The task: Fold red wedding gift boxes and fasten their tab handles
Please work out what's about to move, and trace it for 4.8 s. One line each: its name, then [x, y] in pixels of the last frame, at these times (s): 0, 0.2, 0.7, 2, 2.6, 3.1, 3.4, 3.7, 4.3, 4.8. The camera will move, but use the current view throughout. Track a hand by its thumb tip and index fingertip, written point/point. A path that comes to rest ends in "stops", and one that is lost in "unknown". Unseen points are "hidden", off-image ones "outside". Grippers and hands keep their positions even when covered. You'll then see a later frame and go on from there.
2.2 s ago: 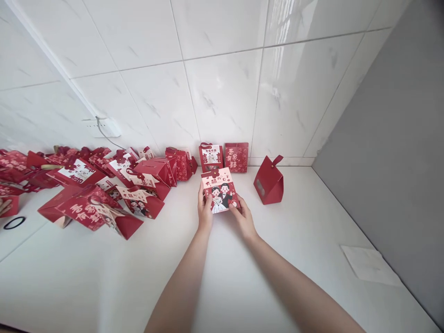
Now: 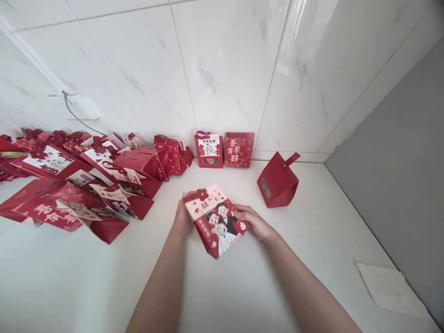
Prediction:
red gift box with bride and groom illustration: [216, 220] [216, 212] [218, 219] [218, 214] [219, 231] [216, 227] [216, 227] [222, 195] [223, 187] [223, 187]
left hand: [184, 192]/[199, 195] [190, 193]/[197, 184] [187, 193]/[201, 190] [191, 191]/[193, 190] [193, 191]/[199, 192] [191, 193]/[192, 192] [189, 190]/[195, 189] [189, 190]/[205, 186] [211, 199]/[209, 183] [212, 198]/[211, 186]
right hand: [235, 214]/[223, 210] [233, 210]/[223, 205] [235, 210]/[224, 213] [233, 202]/[221, 209] [233, 211]/[220, 215] [233, 211]/[221, 212] [232, 212]/[221, 213] [239, 202]/[234, 191] [242, 196]/[235, 188] [242, 196]/[233, 191]

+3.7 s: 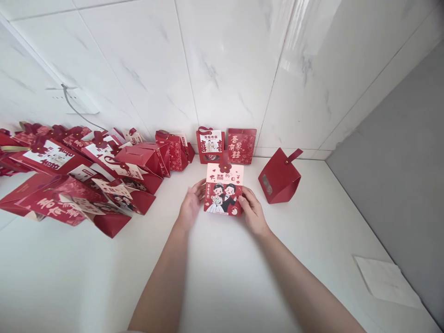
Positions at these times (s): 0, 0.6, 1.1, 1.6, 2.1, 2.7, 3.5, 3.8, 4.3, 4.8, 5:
red gift box with bride and groom illustration: [224, 190] [225, 183] [224, 182] [224, 182] [225, 184] [222, 184] [225, 183] [225, 190] [222, 185] [216, 182] [216, 182]
plain red gift box with window and tab handle: [280, 178] [280, 178] [280, 178] [280, 178] [280, 178] [280, 178] [280, 178] [280, 178] [280, 178] [271, 171] [250, 162]
left hand: [191, 185]/[206, 181] [213, 194]/[211, 178] [214, 193]/[212, 181] [212, 192]/[212, 182] [210, 190]/[213, 182] [215, 200]/[213, 179] [209, 191]/[216, 183] [208, 190]/[212, 178] [207, 187]/[212, 181] [201, 186]/[204, 183] [202, 186]/[204, 182]
right hand: [241, 196]/[235, 186] [244, 191]/[236, 183] [244, 191]/[234, 187] [243, 191]/[235, 187] [235, 203]/[234, 189] [233, 207]/[230, 200] [232, 200]/[237, 180] [229, 202]/[238, 179] [233, 198]/[235, 181] [262, 189]/[284, 174] [254, 189]/[268, 176]

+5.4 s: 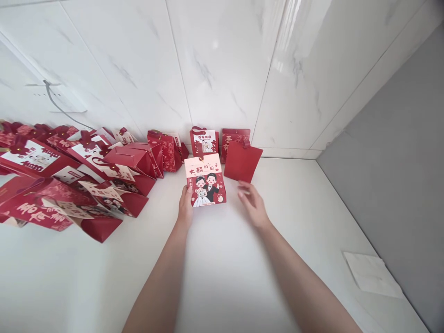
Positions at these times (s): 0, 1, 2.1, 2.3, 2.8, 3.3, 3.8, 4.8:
red gift box with bride and groom illustration: [205, 181] [215, 184] [213, 182] [219, 189] [215, 188] [217, 185] [216, 180] [218, 187]
left hand: [192, 186]/[196, 183] [199, 187]/[205, 186] [193, 188]/[198, 180] [191, 191]/[197, 177] [202, 192]/[199, 193] [198, 191]/[208, 189] [196, 189]/[207, 186] [210, 198]/[207, 181]
right hand: [239, 194]/[239, 182] [226, 205]/[229, 184] [228, 207]/[231, 180] [231, 197]/[225, 192] [234, 195]/[231, 196] [236, 191]/[230, 183] [238, 200]/[229, 195] [224, 208]/[226, 184]

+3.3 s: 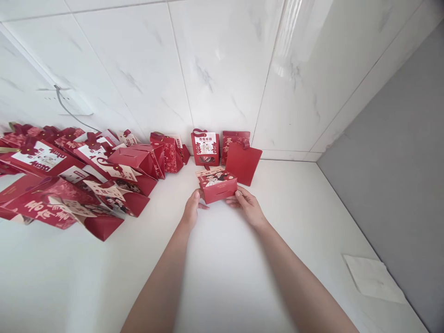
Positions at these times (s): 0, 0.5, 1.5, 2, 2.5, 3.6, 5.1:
red gift box with bride and groom illustration: [217, 186] [216, 180] [217, 188] [217, 187] [217, 187] [209, 202] [220, 210]
left hand: [198, 192]/[208, 190] [196, 190]/[207, 187] [210, 199]/[207, 182] [210, 199]/[206, 181] [205, 192]/[206, 185] unknown
right hand: [236, 192]/[230, 185] [237, 200]/[229, 196] [223, 208]/[225, 185] [225, 202]/[222, 189] [231, 198]/[234, 179] [203, 202]/[200, 178] [239, 203]/[241, 200]

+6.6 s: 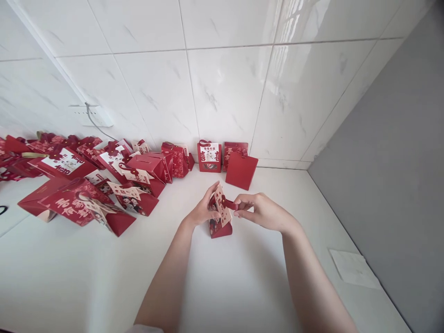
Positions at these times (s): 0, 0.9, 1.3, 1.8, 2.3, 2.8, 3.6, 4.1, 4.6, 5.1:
red gift box with bride and groom illustration: [221, 214] [224, 217] [224, 217] [238, 225] [231, 225] [230, 226] [231, 229] stops
left hand: [222, 216]/[220, 182] [235, 220]/[219, 180] [234, 221]/[220, 180] [235, 214]/[240, 206] [224, 211]/[227, 215] [223, 213]/[224, 220] [224, 218]/[221, 229] stops
right hand: [237, 212]/[237, 214] [235, 214]/[235, 217] [237, 215]/[238, 218] [240, 198]/[246, 198] [248, 201]/[251, 208] [251, 203]/[248, 214] [257, 207]/[247, 212] [257, 208]/[250, 216] [259, 213]/[256, 220] [260, 213]/[256, 215]

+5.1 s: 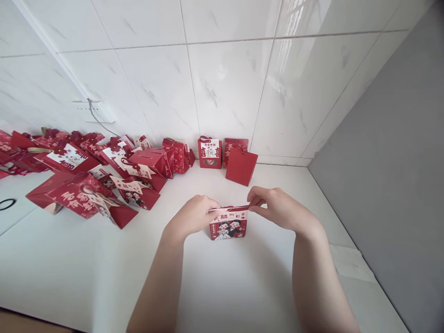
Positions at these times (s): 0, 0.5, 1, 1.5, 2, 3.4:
red gift box with bride and groom illustration: [228, 224] [228, 223] [228, 223] [228, 223] [229, 224] [205, 213]
left hand: [222, 212]/[219, 222] [222, 212]/[218, 223] [220, 212]/[218, 223] [222, 211]/[218, 224] [223, 212]/[220, 223] [194, 197]/[197, 188]
right hand: [257, 206]/[253, 208] [255, 207]/[252, 213] [251, 209]/[243, 208] [251, 208]/[243, 209] [256, 206]/[248, 213] [231, 208]/[227, 200]

